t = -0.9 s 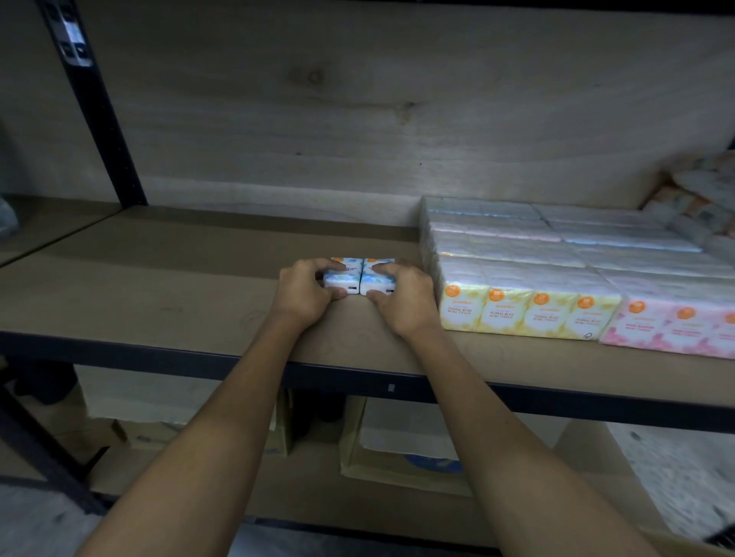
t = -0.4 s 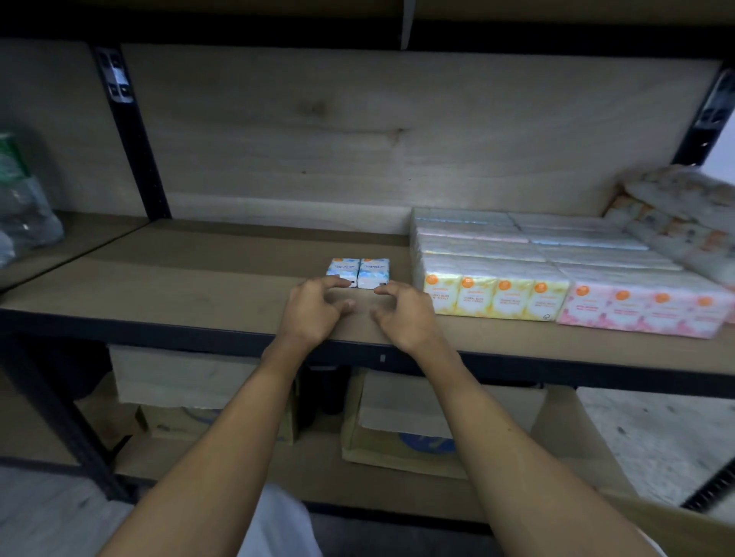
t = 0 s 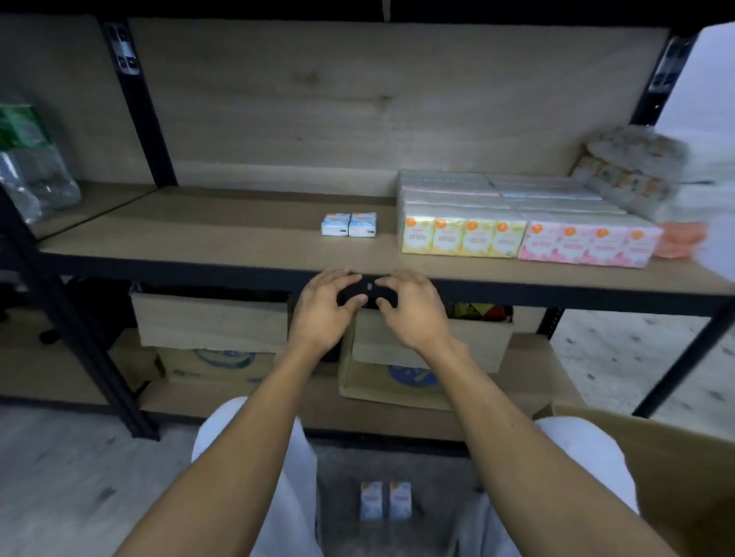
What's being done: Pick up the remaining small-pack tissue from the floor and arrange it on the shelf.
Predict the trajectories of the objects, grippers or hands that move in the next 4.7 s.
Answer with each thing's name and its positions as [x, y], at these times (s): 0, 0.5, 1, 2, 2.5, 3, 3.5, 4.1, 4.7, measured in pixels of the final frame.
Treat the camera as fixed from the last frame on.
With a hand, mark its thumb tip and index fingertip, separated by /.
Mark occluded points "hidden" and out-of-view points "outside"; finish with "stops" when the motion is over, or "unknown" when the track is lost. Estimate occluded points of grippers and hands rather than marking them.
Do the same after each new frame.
small blue-and-white tissue pack: [371, 500] [371, 500] [371, 500] [377, 497] [379, 496] [378, 482] [376, 439] [359, 328] [331, 252]
small blue-and-white tissue pack: [400, 500] [400, 500] [400, 500] [398, 500] [400, 503] [403, 480] [410, 439] [395, 327] [365, 252]
left hand: [363, 297]/[358, 276] [380, 419]/[374, 396] [380, 474]/[376, 467] [383, 514]/[380, 489] [379, 514]/[379, 490] [384, 493]/[380, 482] [372, 455]/[377, 435] [361, 352]/[356, 327] [333, 261]/[326, 246]
right hand: [380, 298]/[378, 279] [402, 425]/[403, 401] [401, 486]/[402, 481] [391, 514]/[394, 495] [392, 511]/[398, 500] [393, 480]/[395, 483] [405, 455]/[405, 442] [384, 352]/[393, 327] [349, 264]/[362, 246]

